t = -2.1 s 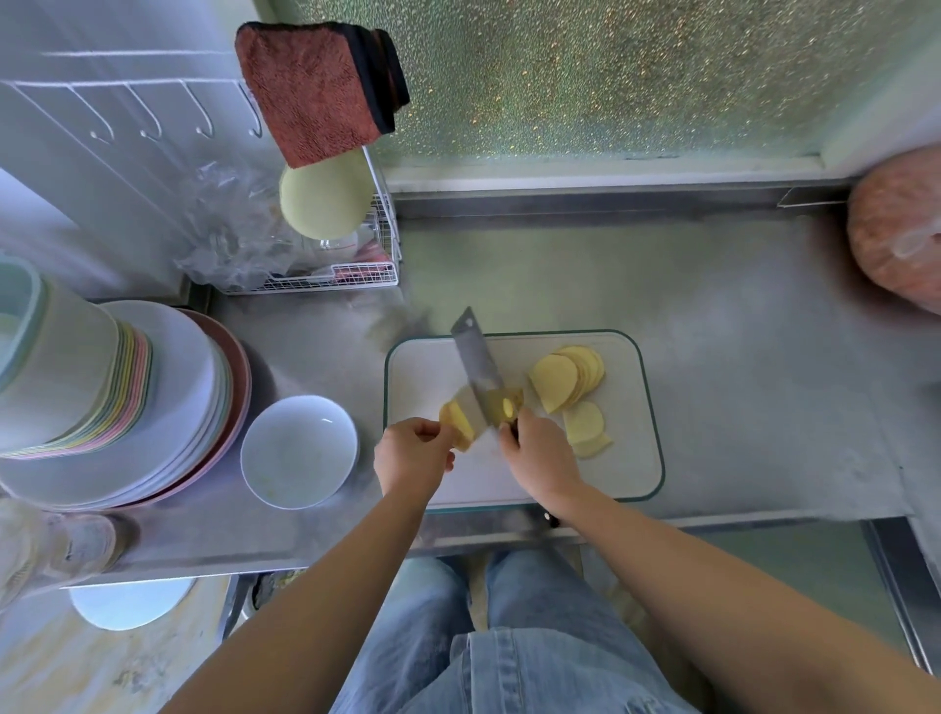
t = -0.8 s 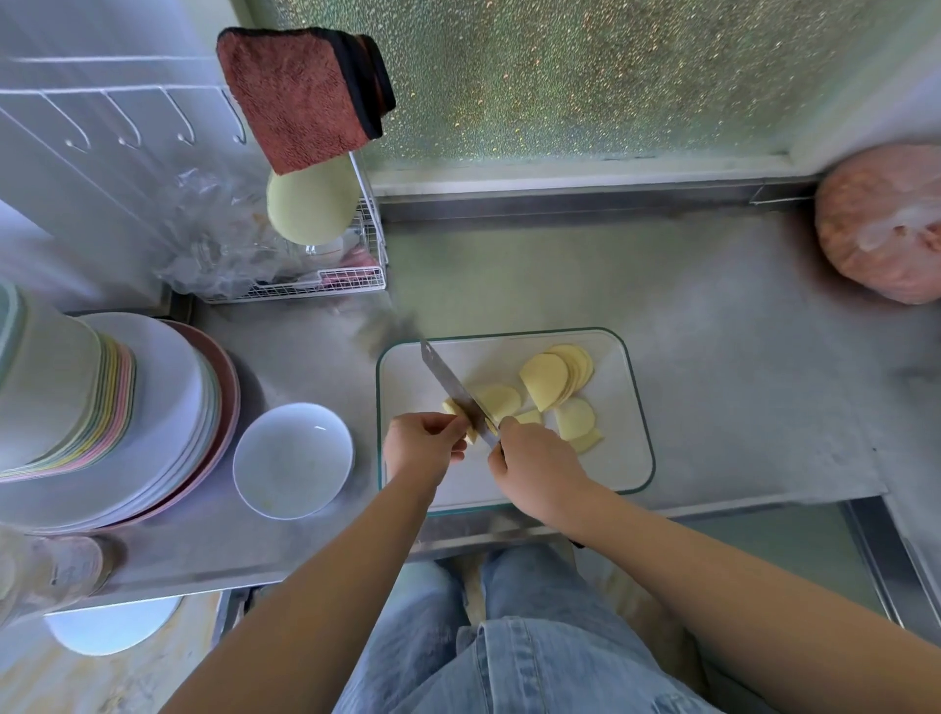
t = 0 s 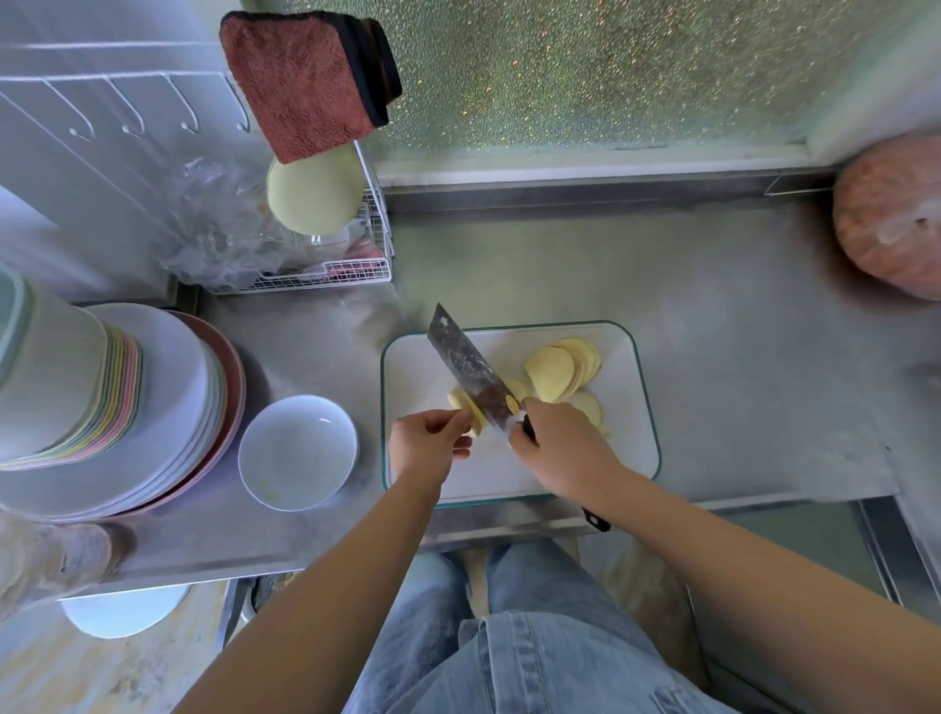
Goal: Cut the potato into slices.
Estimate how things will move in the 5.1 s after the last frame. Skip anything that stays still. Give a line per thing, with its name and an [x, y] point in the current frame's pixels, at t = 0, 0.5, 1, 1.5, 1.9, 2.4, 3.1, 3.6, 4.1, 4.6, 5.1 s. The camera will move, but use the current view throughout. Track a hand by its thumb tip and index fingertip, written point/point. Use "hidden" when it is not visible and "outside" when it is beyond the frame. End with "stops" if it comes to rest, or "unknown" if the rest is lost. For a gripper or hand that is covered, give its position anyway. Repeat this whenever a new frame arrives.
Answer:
cleaver with black handle: [485, 390] [484, 397] [470, 394] [467, 388] [460, 390] [455, 389] [587, 351] [613, 352] [646, 368] [617, 378] [533, 393]
peeled potato chunk: [466, 408] [463, 408] [461, 408] [460, 403] [460, 403] [461, 402] [500, 392] [519, 392] [528, 400] [510, 392] [442, 408]
fanned stack of potato slices: [560, 368] [560, 368] [560, 368] [560, 368] [560, 368] [560, 368] [560, 368] [560, 368] [560, 368] [560, 368] [483, 375]
small pile of potato slices: [587, 409] [587, 409] [587, 409] [587, 409] [587, 409] [587, 409] [587, 409] [587, 409] [587, 409] [587, 409] [517, 417]
left hand: [465, 414]/[468, 419] [470, 411]/[474, 419] [467, 412]/[476, 421] [472, 408]/[483, 421] [468, 413]/[477, 422] [463, 416]/[473, 425] [499, 406]/[492, 357] [527, 408]/[509, 385] [550, 433]/[526, 399] [506, 401]/[485, 378] [442, 408]/[407, 403]
right hand: [514, 419]/[530, 437] [511, 428]/[526, 445] [494, 422]/[506, 435] [491, 417]/[503, 428] [485, 420]/[494, 431] [490, 427]/[495, 425] [599, 384]/[609, 399] [620, 379]/[630, 399] [650, 401]/[656, 421] [631, 411]/[634, 414] [541, 433]/[549, 434]

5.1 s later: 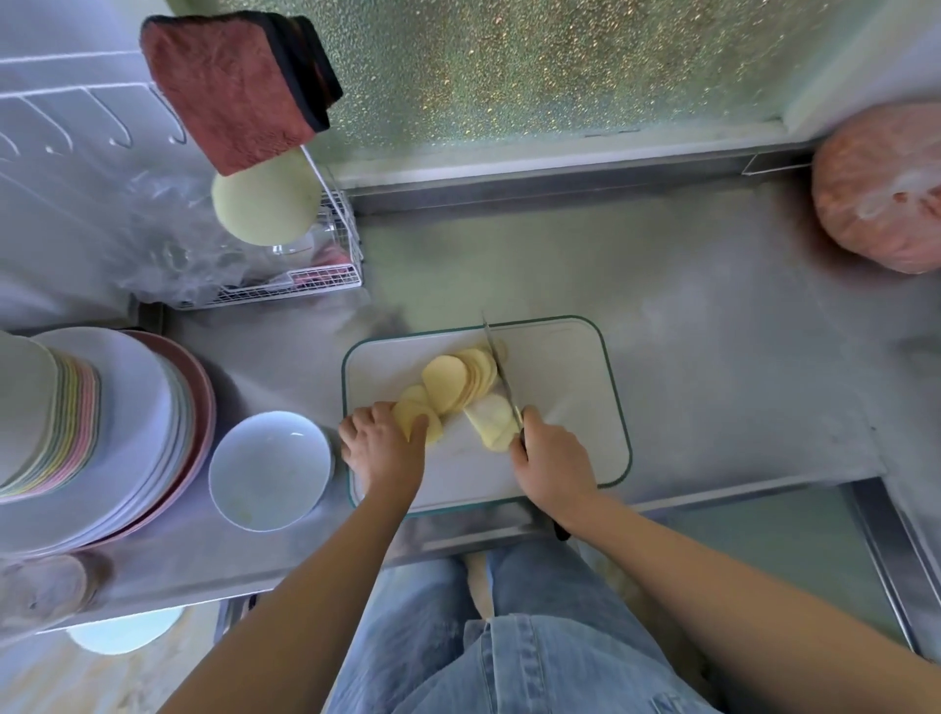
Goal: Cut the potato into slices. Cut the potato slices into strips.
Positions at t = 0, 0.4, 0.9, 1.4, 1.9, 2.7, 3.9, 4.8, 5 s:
cleaver with black handle: [509, 395] [482, 371] [445, 391] [443, 385] [484, 383] [485, 379] [573, 382] [567, 398] [576, 396]
peeled potato chunk: [416, 417] [402, 426] [404, 448] [405, 453] [396, 455] stops
fanned stack of potato slices: [457, 380] [422, 373] [393, 380] [390, 385] [398, 378] [392, 383] stops
small pile of potato slices: [494, 421] [462, 417] [439, 420] stops
flat batch of potato slices: hidden hidden hidden hidden hidden hidden [508, 387] [525, 393] [534, 397]
left hand: [418, 415]/[383, 412] [407, 421]/[363, 401] [390, 420]/[361, 393] [386, 415]/[346, 385] [390, 405]/[382, 373] [387, 399]/[382, 383] [487, 385]/[480, 381] [533, 411]/[500, 383] [542, 416]/[508, 383]
right hand: [519, 435]/[528, 436] [494, 406]/[502, 411] [456, 412]/[462, 407] [464, 419]/[471, 421] [499, 417]/[512, 423] [498, 410]/[510, 419] [586, 414]/[597, 426] [592, 435]/[603, 439] [598, 429]/[608, 434]

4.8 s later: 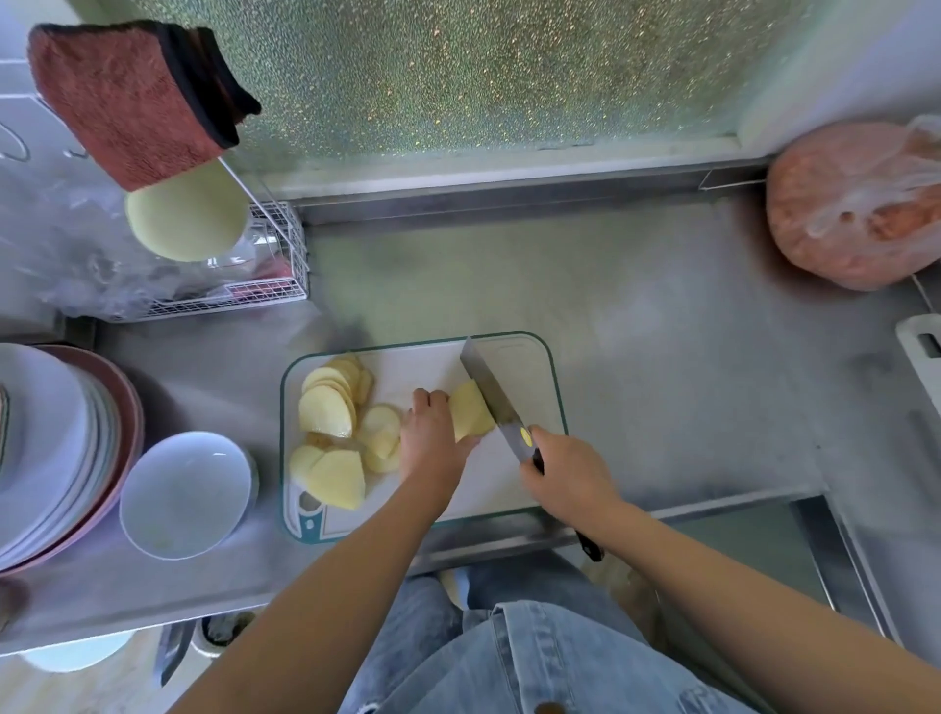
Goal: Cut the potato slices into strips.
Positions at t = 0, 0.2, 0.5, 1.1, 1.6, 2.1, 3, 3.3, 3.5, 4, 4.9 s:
cleaver with black handle: [507, 418] [517, 416] [515, 407] [511, 400] [531, 398] [523, 405] [512, 407] [511, 411] [507, 412] [510, 402] [504, 400]
flat batch of potato slices: [470, 411] [479, 415] [480, 413] [477, 416] [487, 425] [483, 416] [484, 421] [485, 422] [485, 422] [483, 421] [475, 422]
left hand: [477, 429]/[445, 401] [486, 434]/[453, 401] [489, 433]/[455, 397] [479, 419]/[450, 401] [468, 438]/[494, 382] [494, 429]/[464, 390] [483, 431]/[472, 388] [483, 429]/[471, 389] [481, 428]/[472, 387] [476, 434]/[465, 392] [465, 422]/[439, 405]
right hand: [532, 456]/[541, 462] [539, 450]/[548, 455] [537, 430]/[545, 441] [528, 424]/[535, 433] [545, 423]/[557, 440] [538, 426]/[548, 440] [537, 425]/[550, 437] [537, 429]/[548, 443] [531, 434]/[528, 431] [533, 423]/[551, 435] [526, 424]/[542, 436]

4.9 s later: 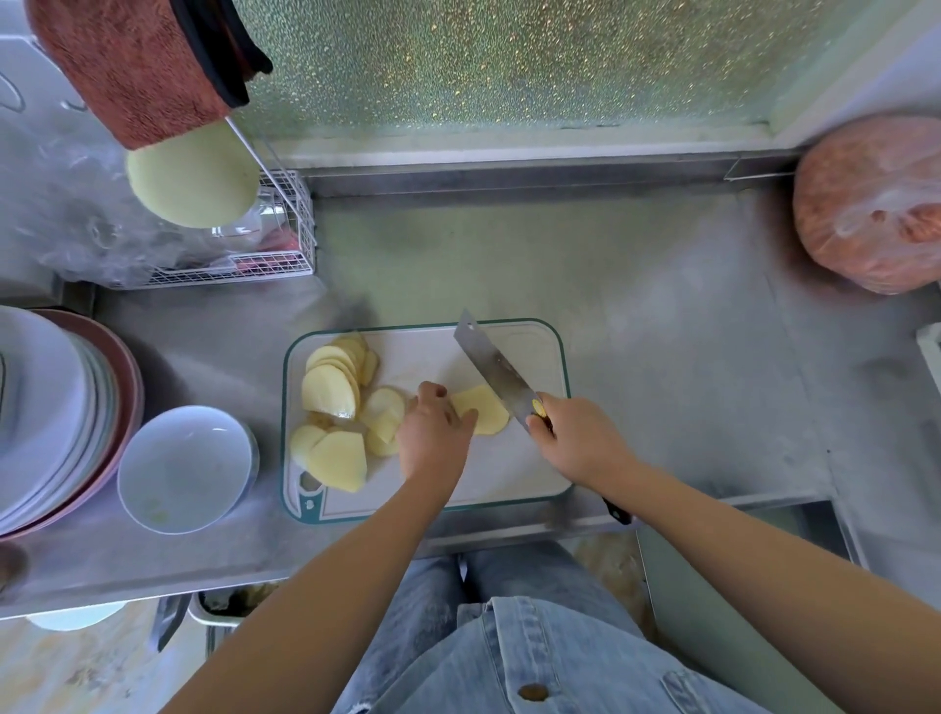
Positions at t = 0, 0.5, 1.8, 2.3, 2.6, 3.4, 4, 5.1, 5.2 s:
cleaver with black handle: [513, 389] [505, 400] [503, 390] [497, 402] [492, 401] [489, 405] [486, 400] [483, 408] [481, 409]
right hand: [534, 414]/[550, 427] [529, 424]/[538, 439] [525, 418]/[545, 432] [522, 428]/[537, 442] [513, 429]/[521, 439] [515, 430]/[526, 446] [512, 418]/[532, 432] [509, 435]/[527, 453] [506, 438]/[520, 452]

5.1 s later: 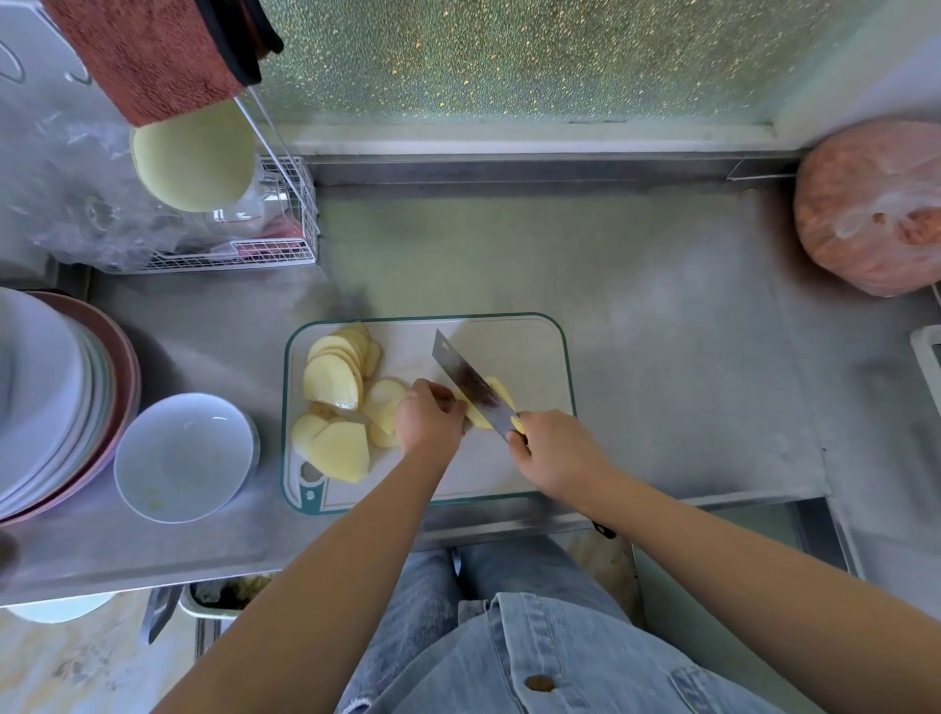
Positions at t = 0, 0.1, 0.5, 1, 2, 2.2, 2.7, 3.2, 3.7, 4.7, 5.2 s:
cleaver with black handle: [488, 400] [485, 402] [481, 397] [500, 397] [570, 377] [549, 386] [516, 396] [502, 394] [507, 387] [496, 382] [490, 390]
left hand: [456, 402]/[445, 396] [457, 401]/[446, 396] [458, 404]/[450, 398] [454, 409]/[446, 403] [487, 410]/[513, 375] [486, 408]/[489, 374] [486, 421]/[466, 383] [482, 414]/[472, 384] [482, 419]/[464, 382] [477, 424]/[460, 386] [474, 418]/[460, 390]
right hand: [513, 429]/[531, 446] [510, 431]/[524, 445] [500, 427]/[511, 441] [507, 418]/[527, 443] [573, 397]/[594, 433] [560, 404]/[582, 428] [539, 418]/[565, 440] [520, 422]/[534, 443] [527, 410]/[553, 429] [513, 408]/[534, 432] [510, 419]/[530, 441]

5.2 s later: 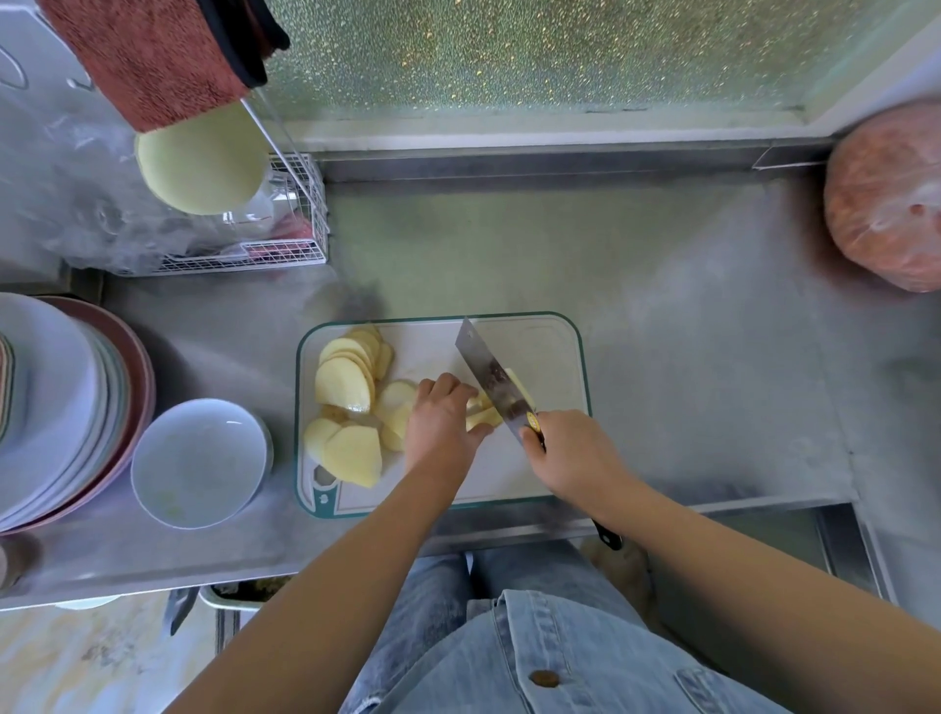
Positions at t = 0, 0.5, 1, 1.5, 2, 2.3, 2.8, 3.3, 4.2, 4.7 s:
cleaver with black handle: [504, 395] [500, 391] [494, 400] [489, 394] [485, 407] [480, 403] [481, 403] [473, 393] [485, 382] [490, 425]
flat batch of potato slices: [482, 412] [482, 412] [475, 416] [473, 417] [472, 420] [468, 421] [467, 421] [463, 423] [500, 382] [507, 408]
left hand: [488, 421]/[473, 392] [490, 422]/[474, 388] [478, 426]/[465, 401] [476, 431]/[461, 403] [465, 428]/[457, 418] [465, 428]/[458, 416] [461, 421]/[456, 414] [463, 423]/[453, 415] [455, 425]/[444, 404] [428, 424]/[415, 388]
right hand: [524, 424]/[546, 448] [516, 423]/[539, 453] [514, 427]/[528, 451] [505, 425]/[528, 452] [506, 433]/[525, 459] [500, 434]/[515, 455] [503, 430]/[525, 459] [486, 424]/[505, 451] [496, 418]/[515, 447] [510, 450]/[537, 474]

